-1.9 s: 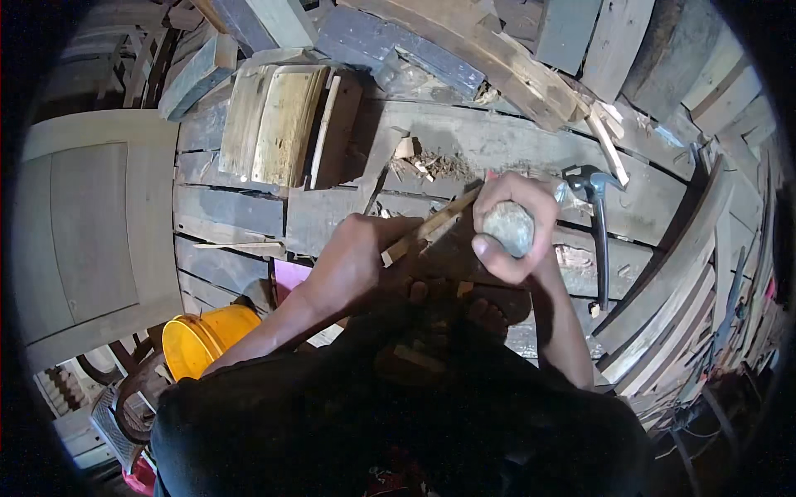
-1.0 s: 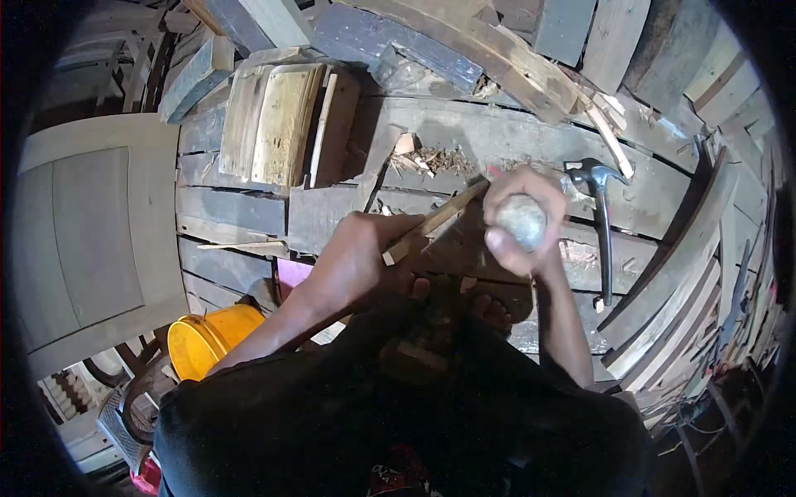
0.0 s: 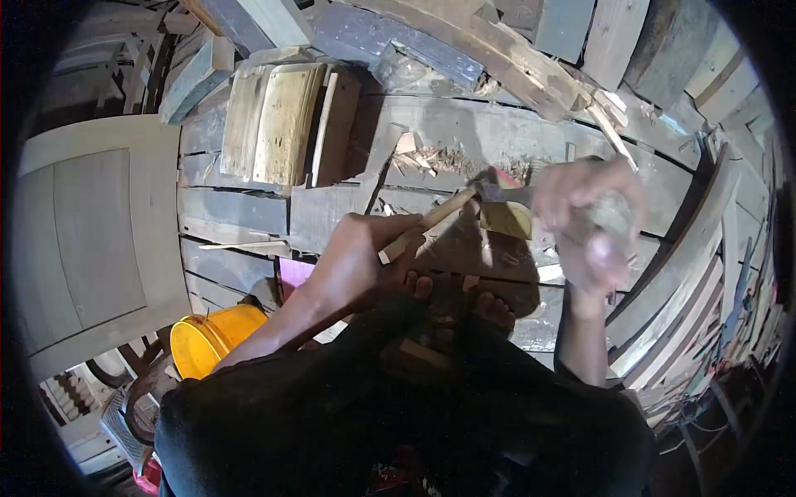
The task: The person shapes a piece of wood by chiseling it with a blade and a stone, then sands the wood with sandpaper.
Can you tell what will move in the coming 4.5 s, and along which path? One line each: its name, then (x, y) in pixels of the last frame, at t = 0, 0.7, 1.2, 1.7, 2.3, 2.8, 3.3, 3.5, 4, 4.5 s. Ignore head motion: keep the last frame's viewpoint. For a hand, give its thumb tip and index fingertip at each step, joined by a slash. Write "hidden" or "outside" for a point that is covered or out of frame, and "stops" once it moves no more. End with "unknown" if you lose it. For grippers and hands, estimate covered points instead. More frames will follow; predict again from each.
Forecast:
chisel with a worn round-ended handle: (547, 201) (544, 196) (551, 190) (554, 197) (564, 202) (573, 207) (575, 213) (586, 210) (530, 206) (542, 198)
right hand: (605, 244)/(579, 193) (580, 235)/(563, 190) (599, 212)/(580, 175) (619, 231)/(598, 190) (611, 300)/(611, 229) (625, 292)/(628, 222) (628, 264)/(606, 210) (625, 282)/(608, 221) (531, 232)/(536, 219) (613, 242)/(579, 210)

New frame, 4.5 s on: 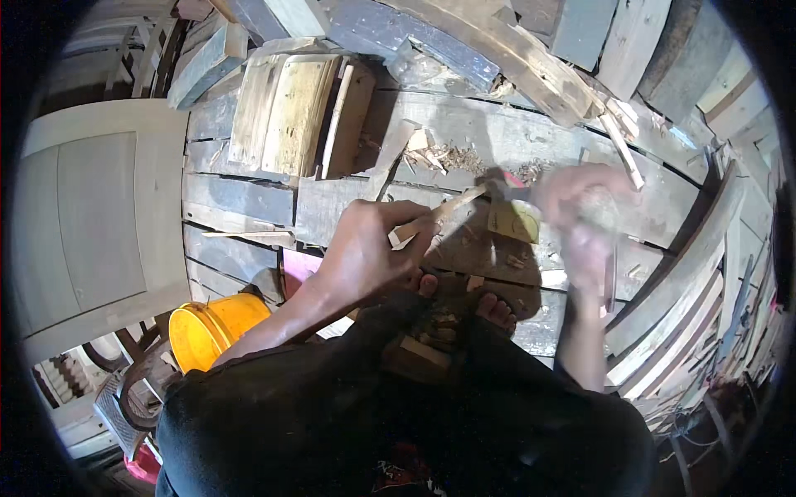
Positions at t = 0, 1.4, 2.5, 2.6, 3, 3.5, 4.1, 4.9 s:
chisel with a worn round-ended handle: (550, 199) (597, 207) (552, 190) (578, 206) (554, 203) (594, 203) (583, 217) (599, 200)
left hand: (429, 234)/(426, 220) (424, 246)/(433, 220) (415, 242)/(424, 223) (417, 242)/(423, 224) (421, 236)/(426, 220) (415, 238)/(422, 218) (422, 235)/(426, 216) (416, 248)/(426, 220)
right hand: (619, 246)/(586, 212) (644, 292)/(628, 249) (598, 219)/(584, 173) (640, 269)/(625, 211) (591, 233)/(578, 191) (654, 293)/(645, 221) (594, 285)/(601, 221) (656, 267)/(657, 237)

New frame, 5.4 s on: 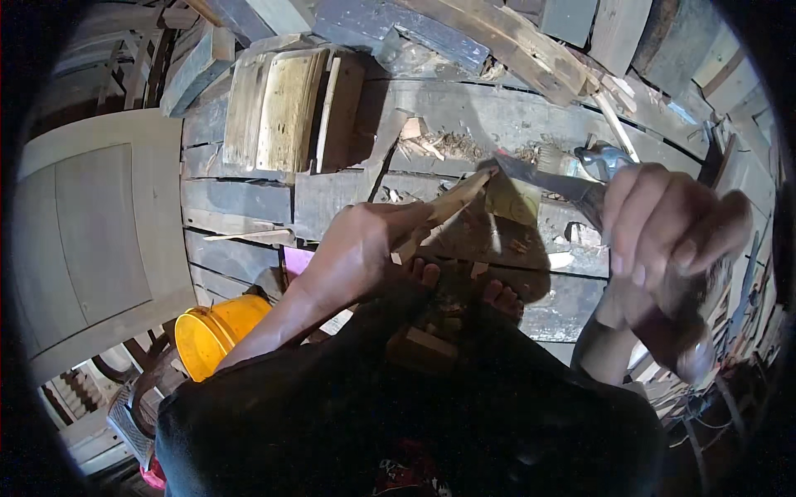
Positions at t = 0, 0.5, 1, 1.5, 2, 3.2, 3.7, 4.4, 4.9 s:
narrow wooden piece: (443, 211) (457, 207) (455, 210) (464, 210) (458, 211) (447, 207) (438, 192) (431, 184) (430, 190)
chisel with a worn round-ended handle: (602, 205) (632, 206) (585, 245) (613, 260) (607, 224) (585, 173) (560, 198) (652, 184) (613, 179)
left hand: (419, 239)/(433, 210) (405, 246)/(443, 210) (401, 248)/(434, 216) (425, 260)/(447, 220) (414, 266)/(436, 220) (424, 234)/(431, 210) (422, 210)/(427, 193) (414, 196)/(420, 171) (414, 211)/(405, 196)
right hand: (646, 296)/(623, 221) (701, 351)/(697, 273) (624, 378)/(629, 332) (665, 397)/(677, 357) (691, 311)/(679, 298) (637, 220)/(602, 164) (539, 231)/(530, 186) (698, 281)/(697, 209) (650, 264)/(647, 203)

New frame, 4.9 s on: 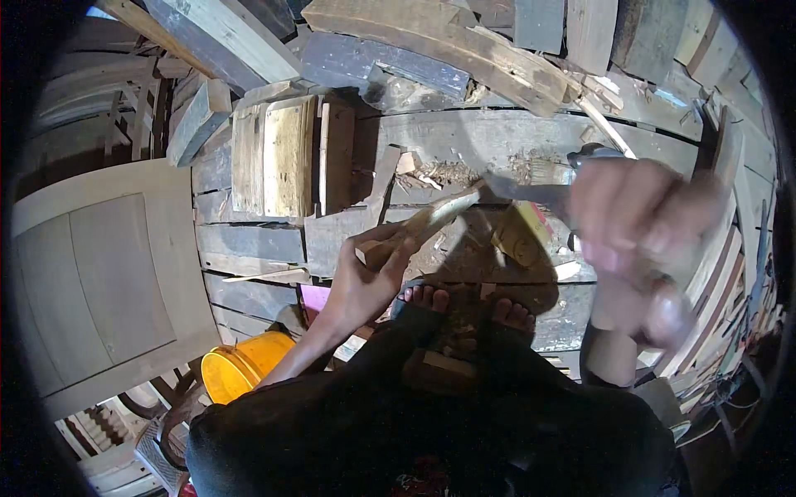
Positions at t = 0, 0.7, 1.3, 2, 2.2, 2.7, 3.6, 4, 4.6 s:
narrow wooden piece: (424, 222) (421, 229) (419, 234) (423, 242) (432, 234) (435, 237) (448, 237) (446, 234) (440, 239)
chisel with a worn round-ended handle: (577, 204) (536, 185) (570, 197) (495, 212) (594, 188) (568, 198) (554, 232) (568, 220) (546, 203)
left hand: (411, 245)/(402, 231) (410, 252)/(405, 230) (410, 262)/(412, 235) (416, 262)/(419, 234) (416, 262)/(422, 234) (420, 265)/(432, 230) (418, 287)/(440, 238) (424, 290)/(436, 233) (415, 279)/(432, 243)
right hand: (624, 283)/(615, 221) (537, 193)/(529, 169) (661, 310)/(659, 223) (483, 229)/(481, 206) (668, 215)/(638, 198) (563, 224)/(548, 188) (629, 306)/(629, 294) (629, 281)/(629, 225) (612, 220)/(588, 194)

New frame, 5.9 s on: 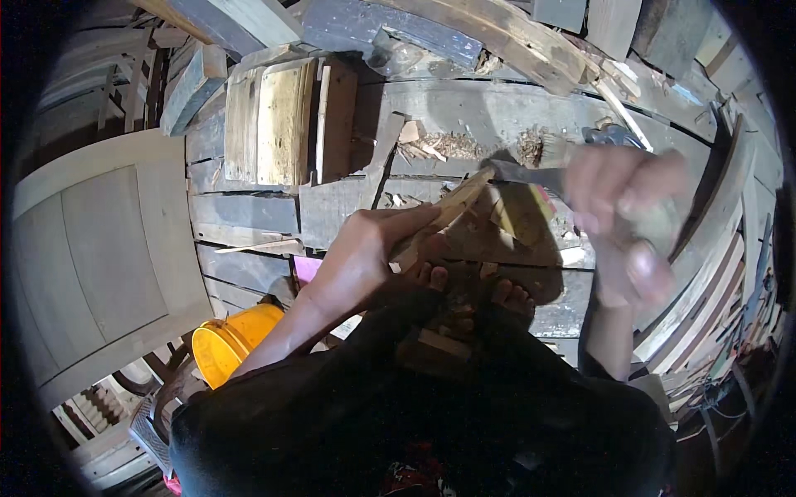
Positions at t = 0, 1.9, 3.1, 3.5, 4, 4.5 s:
narrow wooden piece: (445, 211) (448, 205) (423, 187) (427, 190) (428, 190) (441, 206)
chisel with a worn round-ended handle: (575, 188) (559, 172) (595, 178) (591, 182) (612, 187) (593, 182)
left hand: (434, 243)/(436, 207) (437, 227)/(440, 203) (406, 196)/(405, 186) (413, 199)/(409, 188) (422, 204)/(417, 188) (427, 234)/(437, 201)
right hand: (640, 253)/(631, 188) (613, 200)/(589, 179) (647, 285)/(644, 203) (637, 286)/(646, 214) (680, 293)/(684, 224) (660, 275)/(651, 203)

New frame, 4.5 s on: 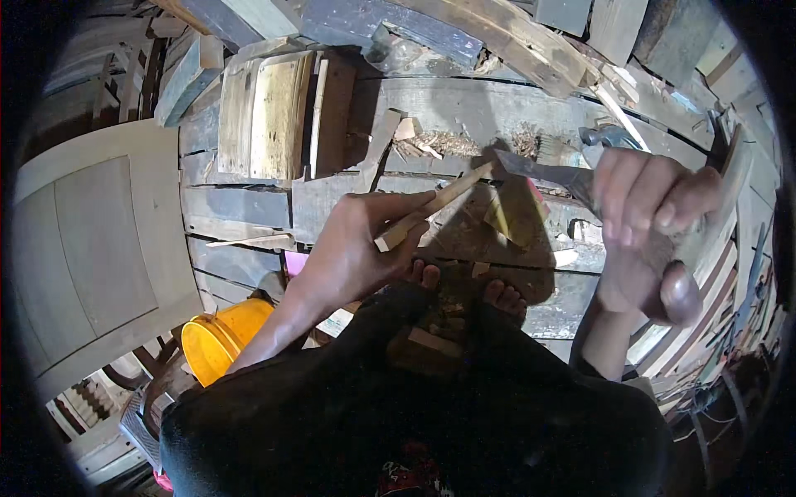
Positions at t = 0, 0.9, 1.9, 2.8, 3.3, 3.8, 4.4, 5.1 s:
narrow wooden piece: (434, 205) (447, 208) (440, 209) (441, 206) (435, 206) (430, 199) (447, 207) (448, 214)
chisel with a worn round-ended handle: (590, 185) (581, 209) (564, 184) (574, 185) (563, 185) (582, 192) (609, 201) (574, 196)
left hand: (419, 233)/(430, 200) (416, 242)/(433, 211) (431, 236)/(436, 202) (430, 226)/(436, 194) (425, 231)/(433, 199) (414, 220)/(420, 192) (415, 244)/(426, 217) (410, 260)/(437, 225)
right hand: (655, 281)/(648, 208) (626, 340)/(636, 266) (576, 218)/(559, 168) (593, 230)/(583, 180) (568, 227)/(563, 186) (618, 236)/(604, 185) (674, 318)/(671, 266) (607, 263)/(592, 197)

